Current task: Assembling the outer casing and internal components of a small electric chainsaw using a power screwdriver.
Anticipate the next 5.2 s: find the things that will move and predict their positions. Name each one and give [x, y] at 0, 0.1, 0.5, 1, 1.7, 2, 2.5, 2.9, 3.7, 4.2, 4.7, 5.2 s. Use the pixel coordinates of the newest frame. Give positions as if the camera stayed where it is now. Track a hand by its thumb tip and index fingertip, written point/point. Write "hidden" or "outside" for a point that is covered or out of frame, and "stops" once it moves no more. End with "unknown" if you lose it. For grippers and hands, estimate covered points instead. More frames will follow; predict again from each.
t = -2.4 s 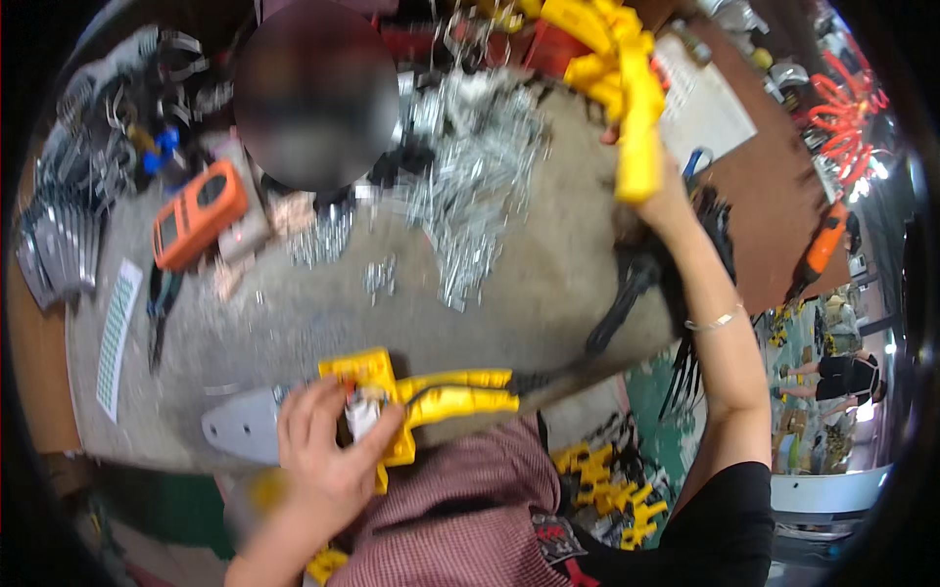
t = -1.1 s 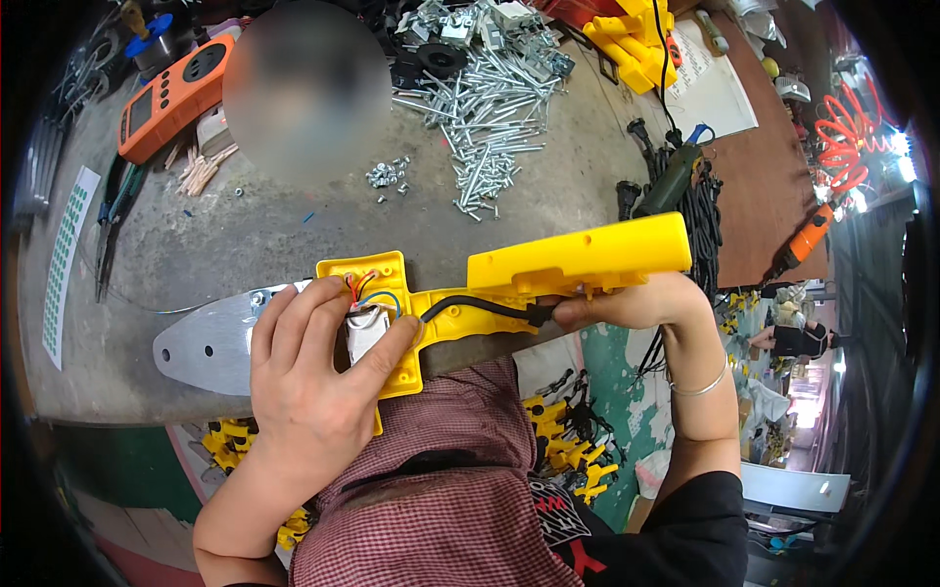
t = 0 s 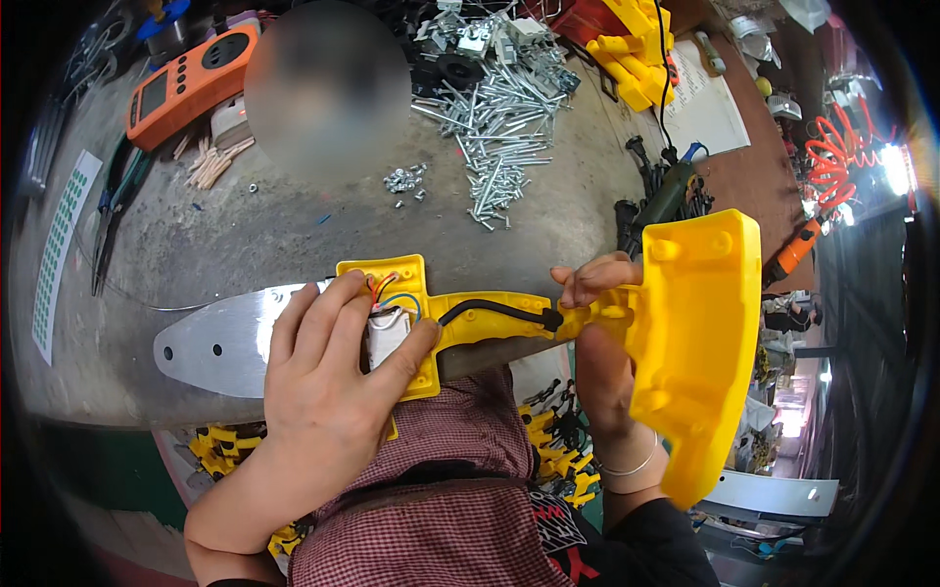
yellow chainsaw body with metal blade and cord: [385, 332] [386, 332] [341, 349] [341, 347] [367, 328] [355, 336] [337, 335] [336, 342] [389, 419] [379, 383] [354, 310] [348, 305]
yellow plastic casing cover: [683, 338] [640, 349] [409, 335] [411, 333] [443, 318] [421, 316] [413, 314] [395, 332] [425, 371] [408, 342] [390, 303] [388, 300]
left hand: [391, 376]/[419, 328] [388, 378]/[415, 329] [342, 406]/[319, 284] [355, 418]/[344, 314] [368, 362]/[339, 313] [360, 361]/[335, 308] [350, 403]/[319, 253] [343, 413]/[366, 323] [407, 457]/[327, 344] [379, 423]/[326, 328] [387, 448]/[386, 298] [387, 377]/[408, 324]
right hand: [566, 329]/[586, 280] [527, 338]/[553, 273] [486, 345]/[454, 284] [485, 346]/[457, 285] [491, 338]/[484, 263] [485, 339]/[473, 266] [482, 336]/[465, 266] [468, 344]/[450, 289] [482, 392]/[535, 327] [468, 392]/[514, 321] [421, 257]/[481, 280] [436, 354]/[447, 270]

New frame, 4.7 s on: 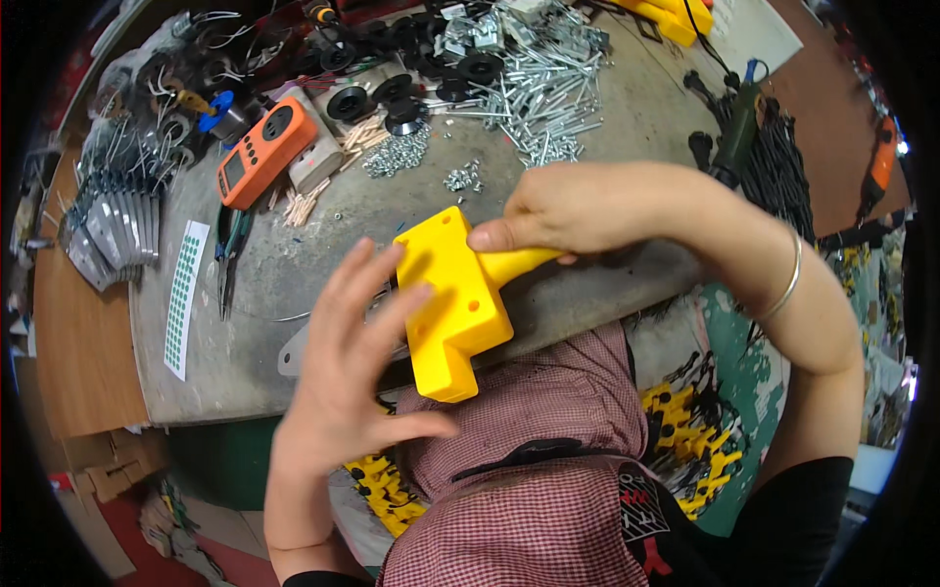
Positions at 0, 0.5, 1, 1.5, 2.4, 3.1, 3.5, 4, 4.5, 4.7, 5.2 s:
yellow chainsaw body with metal blade and cord: [426, 301] [419, 298] [418, 307] [425, 297] [433, 289] [412, 304] [424, 331] stops
yellow plastic casing cover: [455, 291] [450, 288] [458, 295] [443, 271] [447, 271] [431, 280] [459, 315] stops
left hand: [461, 419]/[432, 285] [460, 356]/[454, 304] [464, 373]/[457, 335] [557, 310]/[569, 245] [547, 323]/[558, 257] [567, 316]/[575, 239] [519, 208]/[521, 193] [411, 283]/[413, 260] [399, 287]/[395, 265] [379, 287]/[378, 261] [406, 255]/[410, 231]
right hand: [474, 246]/[549, 256] [487, 328]/[513, 253] [497, 218]/[538, 263] [608, 289]/[620, 298] [605, 310]/[607, 289] [587, 217]/[589, 200] [588, 198]/[587, 184] [573, 201]/[561, 189] [504, 259]/[482, 243] [514, 315]/[490, 295] [537, 381]/[530, 365]

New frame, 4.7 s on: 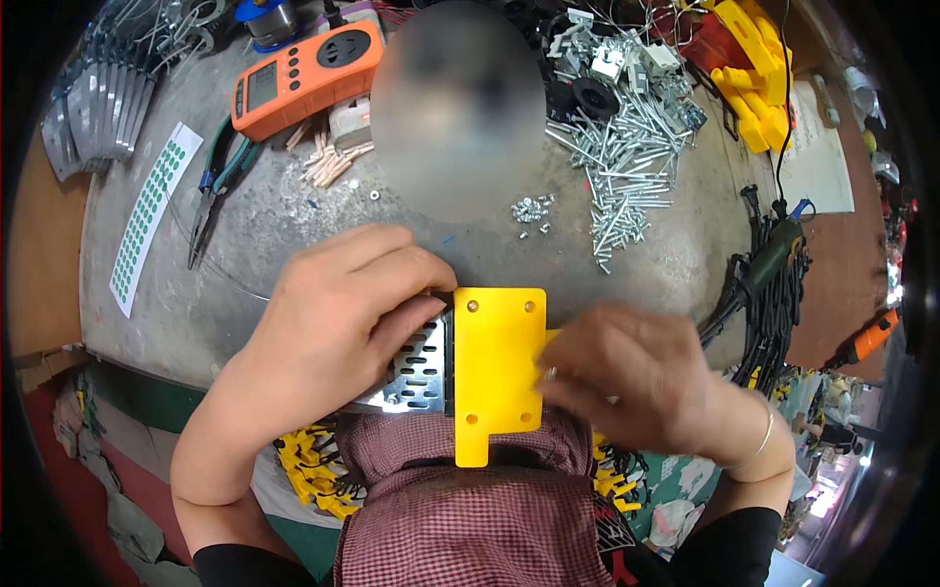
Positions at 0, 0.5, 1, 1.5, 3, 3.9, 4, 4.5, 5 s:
yellow chainsaw body with metal blade and cord: [455, 364] [455, 364] [455, 364] [455, 364] [464, 333] [474, 367] [474, 367] [496, 386] [471, 395]
yellow plastic casing cover: [499, 362] [499, 362] [499, 362] [499, 362] [489, 317] [528, 365] [528, 365] [518, 387] [492, 396]
long silver bolt: hidden hidden hidden hidden hidden [625, 400] [593, 391] [560, 420] [529, 394]
left hand: [422, 308]/[439, 284] [467, 284]/[489, 266] [573, 246]/[586, 235] [505, 346]/[517, 327] [580, 378]/[624, 340] [525, 208]/[543, 201] [501, 245]/[519, 238] [543, 298]/[606, 267] [570, 319]/[593, 308]
right hand: [560, 388]/[550, 366] [555, 448]/[561, 439] [631, 290]/[637, 281] [608, 272]/[596, 252] [658, 256]/[661, 237] [646, 412]/[664, 399] [616, 416]/[634, 402] [585, 436]/[601, 427] [540, 404]/[549, 393]

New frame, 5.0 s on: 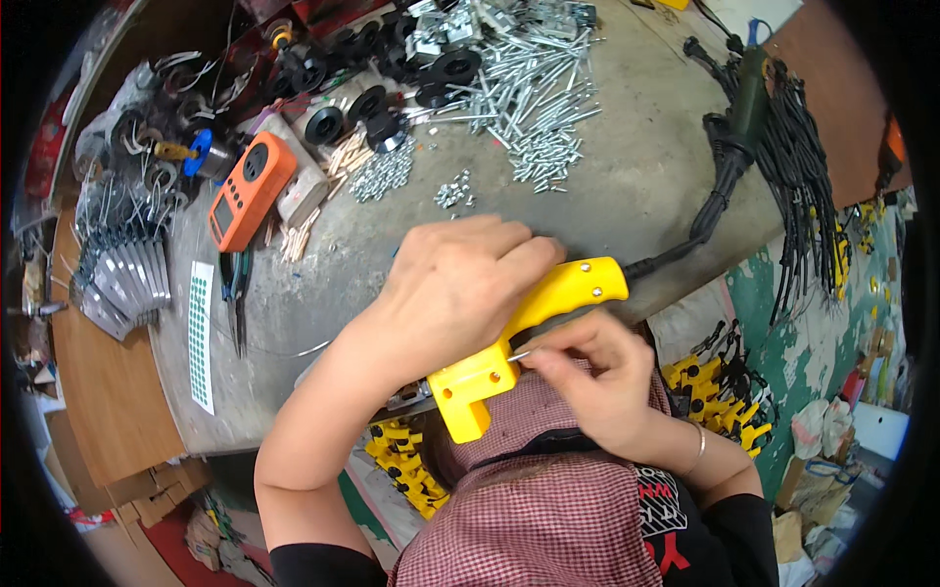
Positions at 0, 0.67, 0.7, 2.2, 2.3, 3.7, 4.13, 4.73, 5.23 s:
yellow chainsaw body with metal blade and cord: [452, 374] [456, 357] [459, 354] [453, 334] [452, 331] [454, 332] [461, 330] [443, 345] [474, 313]
yellow plastic casing cover: [474, 370] [476, 355] [478, 351] [485, 319] [484, 318] [486, 316] [491, 317] [460, 352] [502, 313]
dark green power screwdriver: [746, 103] [746, 103] [746, 103] [715, 242] [717, 223] [737, 195] [710, 185] [607, 223] hidden
left hand: [524, 270]/[538, 250] [472, 304]/[486, 279] [477, 308]/[487, 276] [484, 349]/[428, 268] [485, 349]/[427, 269] [478, 342]/[432, 260] [480, 345]/[432, 271] [470, 346]/[434, 280] [497, 334]/[434, 282]
right hand: [536, 363]/[542, 349] [705, 219]/[715, 177] [717, 194]/[736, 156] [807, 404]/[804, 240] [822, 359]/[809, 226] [864, 326]/[779, 181] [847, 350]/[756, 169] [453, 367]/[394, 243] outside/[483, 220]

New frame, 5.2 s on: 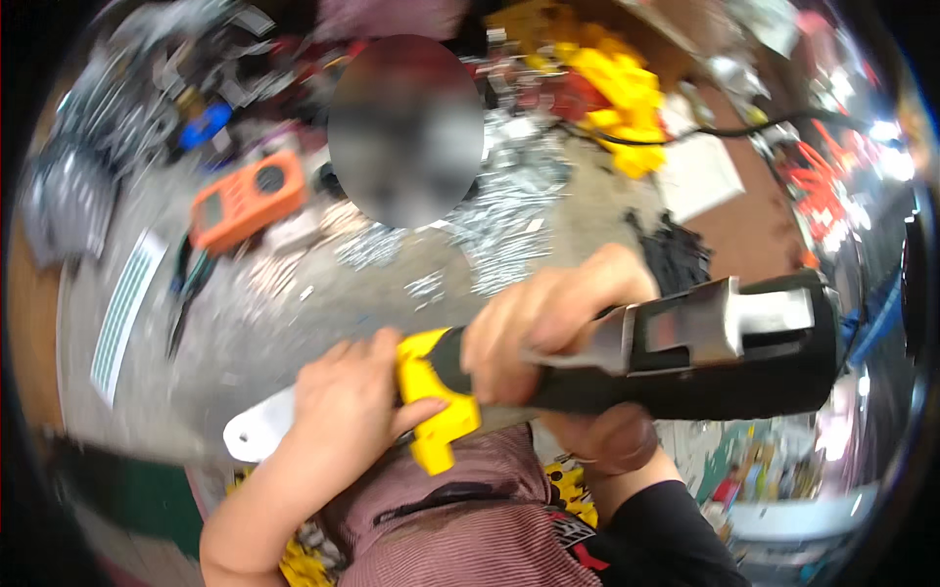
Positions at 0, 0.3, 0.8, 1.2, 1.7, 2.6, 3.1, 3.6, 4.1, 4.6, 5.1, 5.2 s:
yellow chainsaw body with metal blade and cord: [411, 389] [414, 404] [413, 396] [411, 383] [408, 385] [419, 388] [401, 391] [382, 398] stops
yellow plastic casing cover: [435, 393] [432, 399] [432, 389] [429, 373] [423, 373] [435, 383] [423, 387] [418, 390] stops
dark green power screwdriver: [639, 357] [543, 385] [526, 396] [576, 461] [559, 466] [601, 480] [609, 311] [573, 313] [574, 313] [580, 312] [568, 314] [566, 313]
left hand: [432, 408]/[389, 356] [439, 405]/[399, 357] [437, 393]/[393, 345] [431, 386]/[390, 339] [434, 387]/[388, 337] [431, 401]/[435, 324] [413, 422]/[431, 334] [300, 325]/[295, 306] [326, 368]/[322, 365] [351, 391]/[345, 396] [357, 390]/[353, 376] [351, 389]/[351, 375]
right hand: [666, 478]/[581, 341] [637, 507]/[536, 370] [657, 500]/[565, 353] [632, 538]/[621, 436] [632, 543]/[634, 441] [687, 552]/[700, 481] [667, 282]/[636, 266] [624, 279]/[596, 267] [628, 277]/[602, 264] [635, 281]/[609, 268] [625, 272]/[598, 269] [621, 268]/[594, 264]

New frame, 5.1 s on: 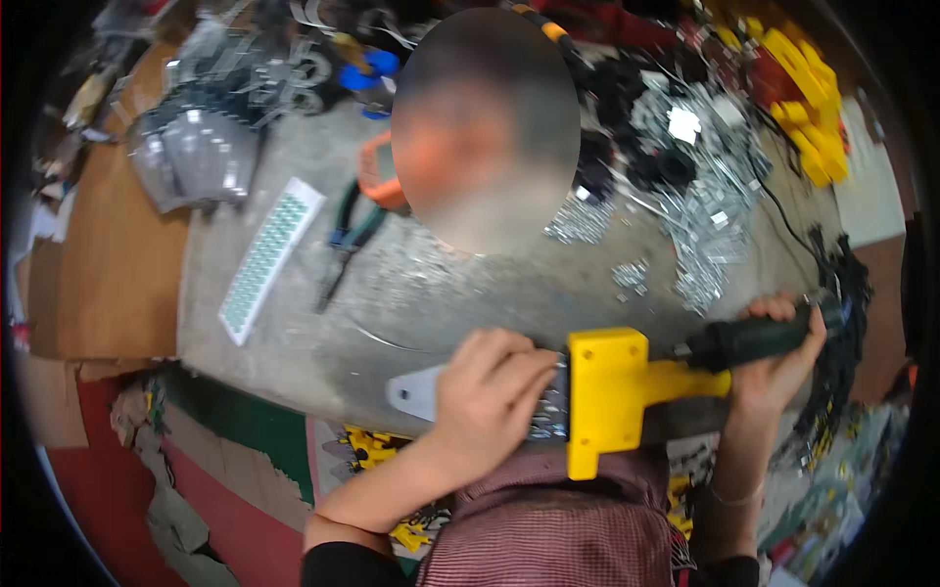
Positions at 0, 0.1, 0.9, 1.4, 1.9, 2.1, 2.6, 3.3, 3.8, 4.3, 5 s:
yellow chainsaw body with metal blade and cord: [570, 393] [569, 391] [571, 390] [571, 388] [571, 388] [571, 388] [567, 391] [547, 391] [550, 376] [546, 428] [415, 327]
yellow plastic casing cover: [607, 390] [608, 389] [610, 387] [610, 386] [610, 386] [610, 386] [605, 390] [593, 391] [592, 379] [588, 428] hidden
dark green power screwdriver: [755, 338] [755, 337] [768, 353] [786, 395] [767, 401] [766, 406] [758, 411] [754, 420] [882, 303] [861, 280] hidden
left hand: [544, 371]/[547, 358] [538, 368]/[545, 356] [537, 372]/[544, 361] [537, 235]/[533, 233] [525, 369]/[526, 368] [529, 438]/[526, 436] [527, 435]/[526, 431] [508, 447]/[512, 430] [490, 413]/[488, 346] [454, 434]/[467, 410] [371, 364]/[351, 325]
right hand: [815, 311]/[793, 299] [814, 305]/[791, 293] [827, 325]/[802, 312] [846, 381]/[829, 351] [826, 387]/[806, 364] [820, 389]/[800, 370] [814, 396]/[794, 383] [808, 409]/[780, 392] [870, 327]/[888, 303] [844, 289]/[847, 278] [494, 119]/[480, 116]

